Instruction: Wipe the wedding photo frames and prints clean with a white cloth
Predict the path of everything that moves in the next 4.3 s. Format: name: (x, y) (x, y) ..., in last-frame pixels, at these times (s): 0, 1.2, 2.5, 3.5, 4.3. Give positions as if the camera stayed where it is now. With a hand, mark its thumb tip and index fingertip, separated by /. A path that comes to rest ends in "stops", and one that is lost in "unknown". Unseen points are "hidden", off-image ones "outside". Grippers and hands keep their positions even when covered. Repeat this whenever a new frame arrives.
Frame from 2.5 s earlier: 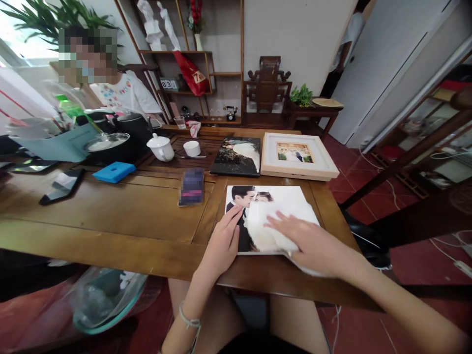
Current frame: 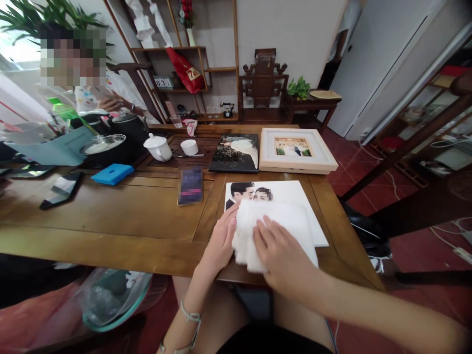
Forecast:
white cloth: (274, 236) (278, 200) (278, 184) (284, 214) (285, 207)
right hand: (264, 260)/(253, 229) (278, 218)/(263, 199) (278, 200)/(263, 185) (300, 236)/(274, 219) (298, 232)/(276, 209)

